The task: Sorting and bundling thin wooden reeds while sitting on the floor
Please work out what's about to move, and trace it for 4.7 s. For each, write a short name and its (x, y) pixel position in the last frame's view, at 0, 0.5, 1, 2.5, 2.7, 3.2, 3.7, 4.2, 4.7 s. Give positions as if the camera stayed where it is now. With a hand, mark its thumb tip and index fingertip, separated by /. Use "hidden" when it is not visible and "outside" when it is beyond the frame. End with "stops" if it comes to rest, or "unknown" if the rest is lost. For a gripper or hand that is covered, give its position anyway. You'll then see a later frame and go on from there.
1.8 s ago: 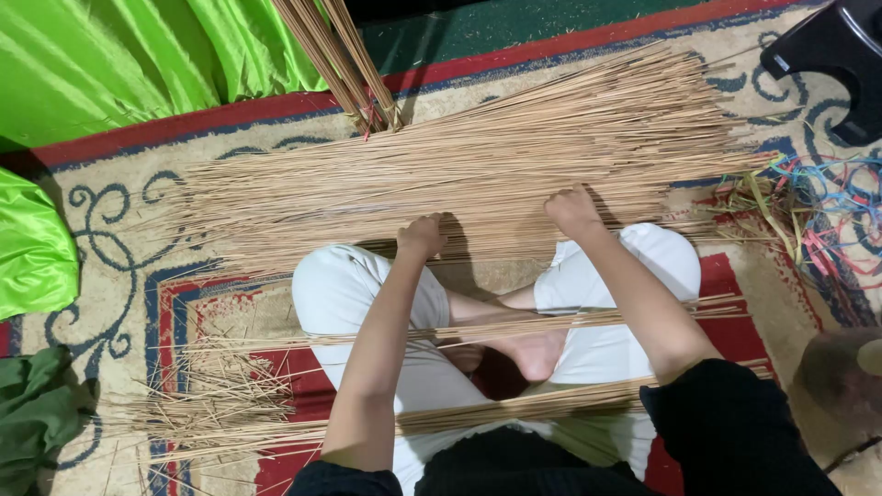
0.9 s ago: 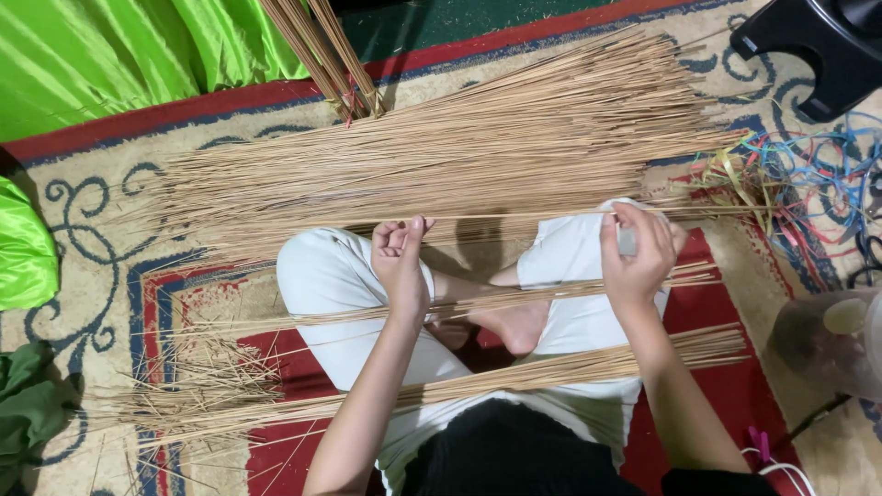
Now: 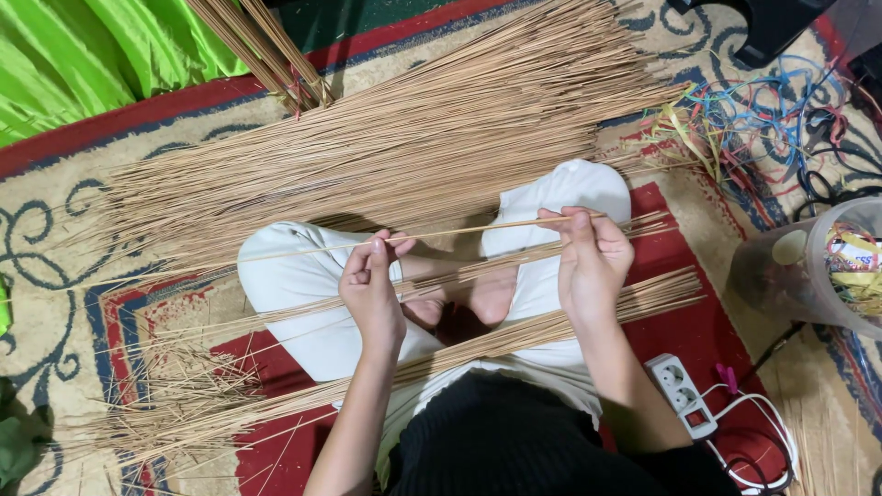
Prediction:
thin wooden reed: (331, 248) (310, 253) (354, 247) (523, 244) (524, 247) (527, 237) (524, 243) stops
left hand: (375, 243)/(387, 236) (382, 245)/(405, 240) (377, 240)/(396, 232) (416, 257)/(437, 259) (432, 260)/(451, 261) (414, 251)/(433, 249) (439, 258)/(454, 259) (431, 256)/(449, 250) (404, 257)/(426, 258)
right hand: (580, 214)/(569, 212) (590, 215)/(563, 225) (630, 191)/(603, 193) (530, 233)/(519, 239) (540, 232)/(526, 243) (544, 223)/(530, 232) (531, 228)/(524, 243) (533, 232)/(527, 240) (569, 216)/(563, 223)

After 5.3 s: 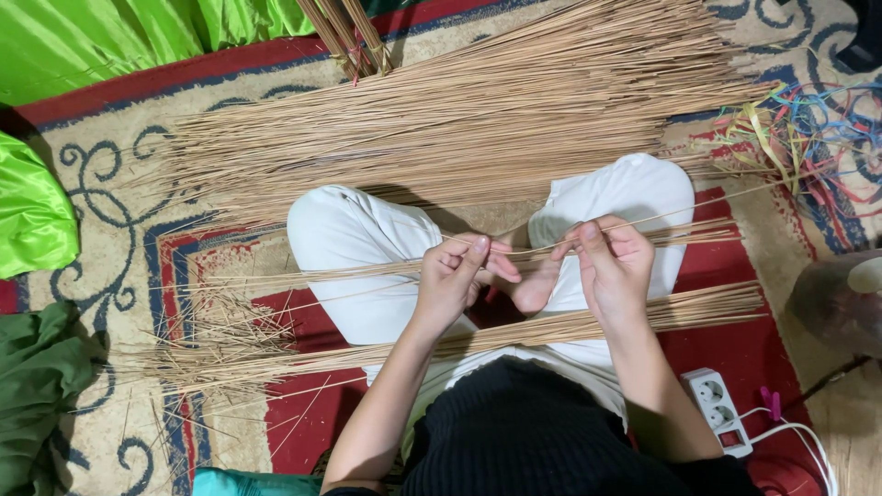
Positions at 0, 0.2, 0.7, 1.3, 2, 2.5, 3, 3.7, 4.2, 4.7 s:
thin wooden reed: (572, 240) (559, 230) (569, 235) (562, 235) (560, 231) (585, 221) (558, 229) (507, 226) (394, 214) (376, 225)
left hand: (485, 237)/(508, 242) (442, 218)/(466, 221) (475, 233)/(499, 239) (483, 238)/(507, 237) (473, 228)/(501, 228) (409, 211)/(440, 213) (468, 231)/(488, 231) (454, 221)/(475, 218) (387, 208)/(417, 204) (443, 217)/(471, 223)
right hand: (588, 225)/(579, 235) (620, 215)/(605, 222) (595, 219)/(586, 230) (580, 224)/(573, 231) (587, 219)/(578, 227) (611, 213)/(600, 218) (587, 220)/(570, 224) (585, 219)/(570, 221) (622, 205)/(606, 207) (610, 213)/(588, 219)

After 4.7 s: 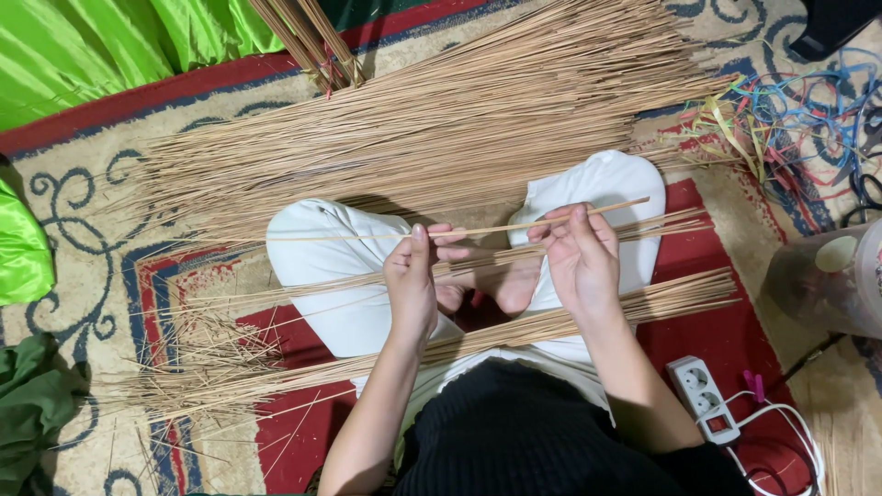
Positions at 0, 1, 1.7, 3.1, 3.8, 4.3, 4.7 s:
thin wooden reed: (351, 237) (437, 210) (433, 266) hidden hidden hidden hidden
thin wooden reed: hidden hidden hidden hidden (425, 170) (341, 219) (303, 252)
left hand: (418, 226)/(446, 229) (411, 215)/(397, 203) (435, 267)/(432, 265) (418, 190)/(413, 175) (423, 174)/(416, 172) (402, 210)/(397, 197) (408, 220)/(427, 213)
right hand: (579, 212)/(559, 218) (603, 191)/(619, 182) (589, 239)/(587, 235) (515, 150)/(514, 153) (610, 125)/(632, 131) (596, 183)/(590, 182) (593, 201)/(576, 186)

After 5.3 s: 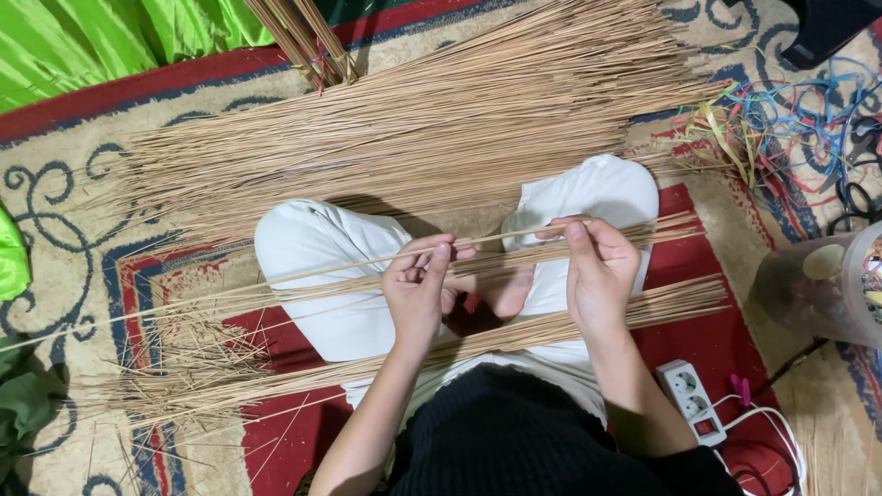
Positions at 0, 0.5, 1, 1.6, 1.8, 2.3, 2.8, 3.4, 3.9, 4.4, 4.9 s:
thin wooden reed: (296, 277) (293, 279) (290, 279) (297, 280) (296, 281) (295, 288) (291, 287) (295, 287) (301, 287) (338, 249) (305, 280)
left hand: (442, 244)/(448, 235) (439, 248)/(445, 239) (437, 245)/(443, 236) (448, 248)/(453, 237) (449, 248)/(454, 239) (451, 248)/(456, 239) (450, 247)/(455, 238) (452, 247)/(457, 236) (464, 252)/(462, 234) (435, 247)/(430, 223) (443, 244)/(457, 241)
right hand: (574, 225)/(564, 224) (551, 236)/(552, 240) (520, 277)/(525, 279) (546, 239)/(536, 224) (544, 240)/(539, 239) (542, 235)/(542, 239) (513, 273)/(516, 276) (501, 309)/(509, 317) (564, 222)/(557, 227) (642, 199)/(632, 209) (594, 222)/(568, 231)

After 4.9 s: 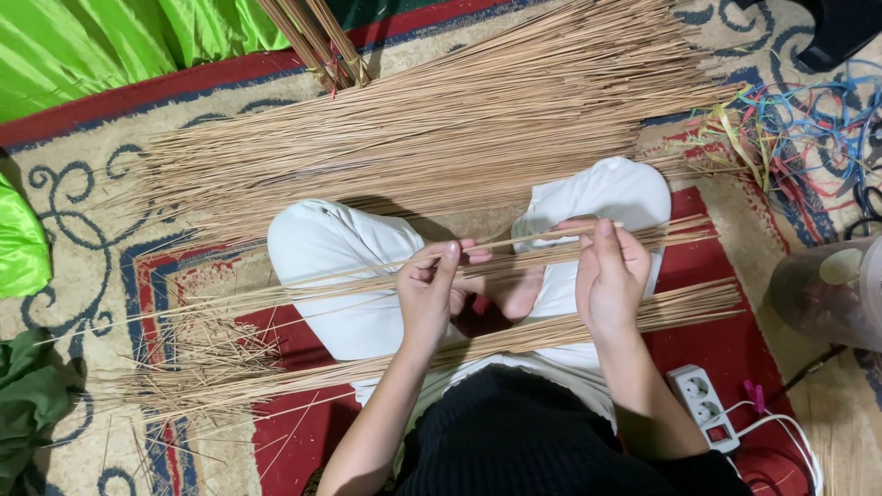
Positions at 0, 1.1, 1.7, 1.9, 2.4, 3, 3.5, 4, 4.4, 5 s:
thin wooden reed: (317, 278) (337, 260) (311, 280) (309, 278) (322, 267) (366, 267) (459, 245) (480, 256) (542, 221) (550, 244)
left hand: (454, 245)/(467, 242) (448, 243)/(476, 247) (461, 256)/(479, 247) (462, 256)/(479, 246) (452, 250)/(472, 244) (457, 248)/(475, 241) (439, 243)/(454, 235) (449, 250)/(469, 246) (417, 231)/(427, 228) (463, 250)/(470, 246)
right hand: (604, 223)/(578, 232) (589, 232)/(554, 252) (574, 239)/(563, 238) (566, 241)/(555, 240) (555, 242)/(554, 240) (571, 236)/(567, 232) (596, 234)/(596, 229) (570, 247)/(567, 244) (650, 209)/(657, 199) (546, 246)/(557, 241)

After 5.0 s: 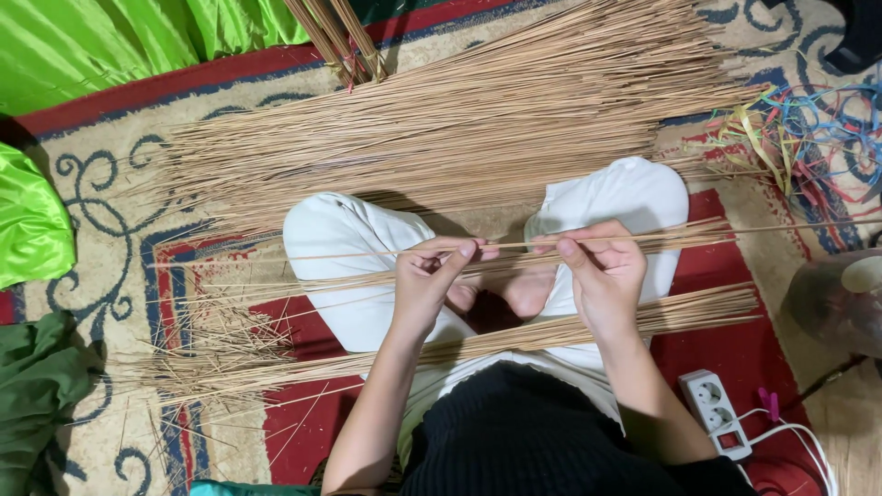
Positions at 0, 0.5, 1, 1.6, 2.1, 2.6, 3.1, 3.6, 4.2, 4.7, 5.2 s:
thin wooden reed: (565, 241) (586, 234) (581, 229) (615, 229) (626, 233) (622, 231) (637, 226) (639, 234) (640, 231) (641, 235) (648, 226)
left hand: (477, 245)/(484, 241) (439, 224)/(470, 227) (442, 227)/(471, 225) (474, 238)/(488, 232) (446, 227)/(463, 221) (442, 229)/(460, 224) (451, 232)/(467, 232) (455, 236)/(470, 225) (448, 236)/(462, 224) (447, 235)/(461, 227) (435, 231)/(449, 230)
right hand: (561, 243)/(572, 238) (589, 233)/(600, 231) (586, 228)/(596, 228) (578, 237)/(592, 234) (588, 237)/(603, 236) (588, 235)/(605, 233) (603, 233)/(623, 231) (591, 235)/(610, 234) (590, 234)/(606, 233) (601, 237)/(620, 233) (585, 237)/(599, 233)

